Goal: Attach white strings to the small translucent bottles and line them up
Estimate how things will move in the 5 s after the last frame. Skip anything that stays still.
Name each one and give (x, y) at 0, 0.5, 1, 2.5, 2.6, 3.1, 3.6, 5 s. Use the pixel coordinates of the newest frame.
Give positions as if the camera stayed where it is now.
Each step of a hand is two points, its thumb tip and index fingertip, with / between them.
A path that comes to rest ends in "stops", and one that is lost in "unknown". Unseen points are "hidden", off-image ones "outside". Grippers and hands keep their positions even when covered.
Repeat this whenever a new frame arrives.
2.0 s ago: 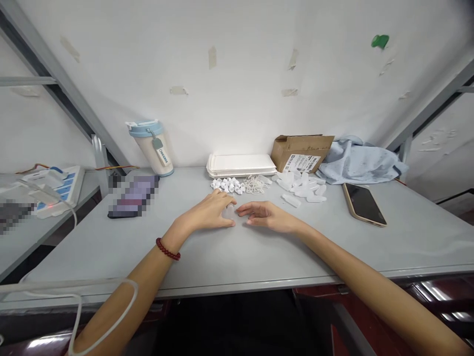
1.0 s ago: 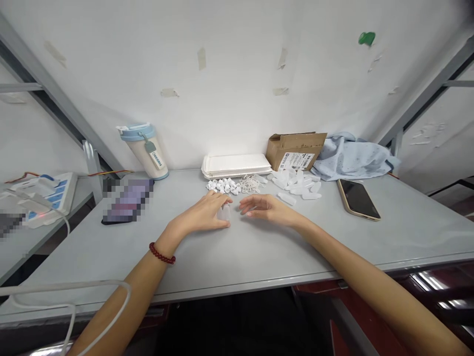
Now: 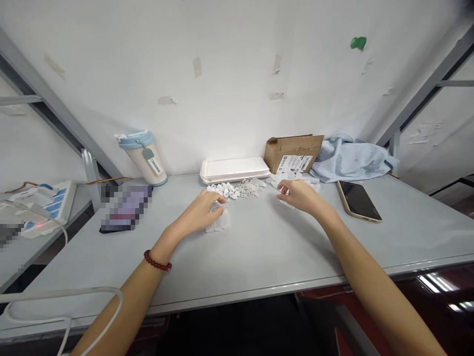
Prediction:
small translucent bottle: (281, 199) (280, 198) (280, 200) (267, 203) (268, 204) (261, 205) (247, 204) (245, 205)
white string loop: hidden hidden hidden hidden (248, 181) (239, 193) (239, 200) (243, 200)
left hand: (224, 208)/(226, 206) (229, 231)/(231, 211) (226, 229)/(231, 214) (247, 183)/(249, 186) (246, 180)/(249, 181) (238, 193)/(242, 193) (238, 201)/(242, 202) (244, 204)/(248, 204)
right hand: (278, 196)/(278, 192) (280, 200)/(279, 194) (280, 203)/(278, 196) (266, 209)/(267, 204) (266, 209)/(267, 204) (260, 210)/(261, 205) (247, 210)/(248, 205) (248, 212)/(243, 203)

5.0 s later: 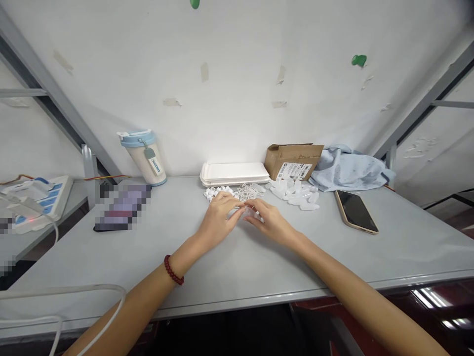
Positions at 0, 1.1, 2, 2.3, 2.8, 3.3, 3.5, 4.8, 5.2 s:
small translucent bottle: (244, 210) (244, 210) (236, 216) (235, 219) (232, 222) stops
left hand: (243, 209)/(248, 209) (245, 213)/(246, 209) (243, 226)/(242, 212) (239, 228)/(239, 214) (237, 232)/(236, 217) (235, 233)/(235, 219) (233, 234)/(234, 219) (248, 207)/(248, 202) (249, 201)/(252, 206)
right hand: (247, 218)/(242, 207) (244, 214)/(247, 207) (240, 219)/(239, 214) (238, 224)/(237, 218) (239, 228)/(235, 220) (239, 230)/(234, 223) (238, 231)/(235, 223) (269, 193)/(266, 192) (267, 194)/(257, 188)

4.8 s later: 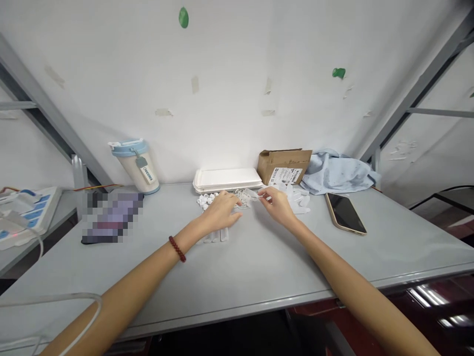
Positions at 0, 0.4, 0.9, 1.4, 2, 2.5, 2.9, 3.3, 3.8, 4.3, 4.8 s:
small translucent bottle: hidden hidden hidden hidden hidden (264, 203) (254, 207) (235, 223) (236, 223) (232, 224) (232, 226)
white string loop: hidden hidden hidden hidden (213, 207) (220, 209) (226, 213) (233, 230) stops
left hand: (240, 213)/(241, 208) (242, 207)/(246, 212) (231, 204)/(248, 204) (205, 204)/(226, 196) (207, 210)/(218, 201) (222, 207)/(220, 205) (227, 210)/(227, 210) (235, 220)/(235, 220) (234, 218)/(236, 217) (231, 220)/(236, 219) (231, 220)/(233, 220)
right hand: (261, 198)/(258, 197) (260, 200)/(250, 194) (260, 204)/(251, 197) (259, 204)/(248, 198) (259, 205)/(250, 197) (258, 201)/(254, 195) (248, 209)/(248, 205) (233, 228)/(234, 229) (233, 226)/(234, 225) (232, 232)/(235, 231) (231, 232)/(234, 232)

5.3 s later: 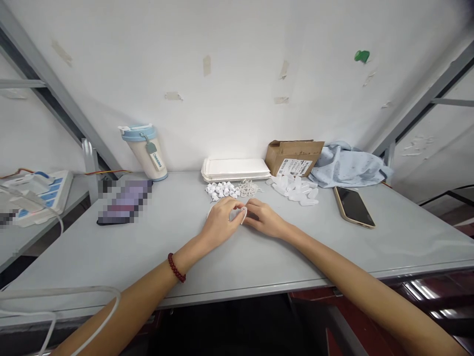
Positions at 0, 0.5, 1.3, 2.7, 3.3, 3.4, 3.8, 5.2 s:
white string loop: (244, 216) (244, 211) (241, 206) (240, 203) hidden hidden hidden hidden
left hand: (243, 211)/(246, 210) (245, 211)/(246, 212) (241, 208)/(247, 212) (239, 209)/(240, 200) (248, 224)/(252, 205) (246, 223)/(250, 206) (247, 225)/(249, 209) (243, 228)/(244, 212)
right hand: (241, 218)/(243, 219) (241, 218)/(244, 220) (243, 215)/(236, 206) (243, 212)/(240, 205) (242, 212)/(239, 209) (243, 212)/(239, 209) (241, 213)/(238, 211) (242, 213)/(242, 214)

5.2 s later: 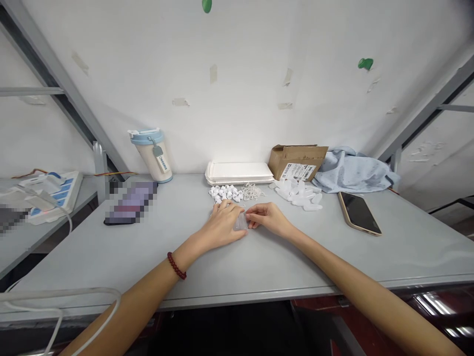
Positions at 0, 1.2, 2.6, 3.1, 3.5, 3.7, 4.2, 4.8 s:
white string loop: hidden hidden (244, 190) (234, 198) (239, 199) (240, 200) (245, 201) (246, 202)
left hand: (246, 231)/(246, 216) (243, 203)/(246, 202) (245, 190)/(245, 194) (234, 196)/(235, 198) (240, 197)/(238, 201) (242, 199)/(241, 203) (245, 201)/(245, 205) (246, 201)/(248, 207)
right hand: (245, 216)/(244, 217) (257, 204)/(255, 206) (284, 196)/(283, 195) (278, 197)/(277, 193) (252, 209)/(250, 198) (252, 210)/(249, 200) (252, 213)/(246, 198) (248, 216)/(245, 201)

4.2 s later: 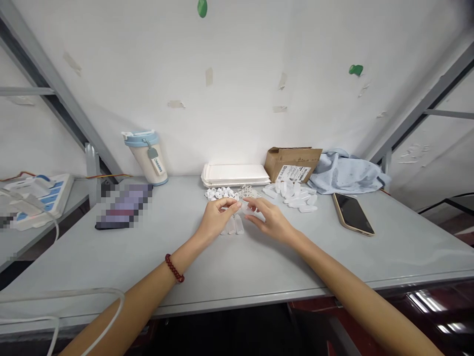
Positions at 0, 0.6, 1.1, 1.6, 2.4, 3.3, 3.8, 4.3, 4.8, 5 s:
small translucent bottle: (245, 208) (246, 209) (248, 208) (247, 214) (248, 215) (246, 222) stops
left hand: (241, 203)/(241, 207) (242, 204)/(244, 209) (256, 223)/(252, 204) (252, 221)/(250, 207) (251, 228)/(249, 212) (248, 231)/(247, 215) (248, 231)/(247, 214) (248, 232)/(248, 214) (254, 227)/(246, 209) (249, 214)/(244, 208)
right hand: (248, 216)/(242, 200) (245, 218)/(241, 203) (246, 212)/(246, 204) (244, 213)/(245, 208) (243, 217)/(245, 214) (246, 215)/(245, 221) (247, 216)/(244, 220) (247, 216)/(244, 219) (251, 211)/(249, 214) (260, 202)/(257, 202)

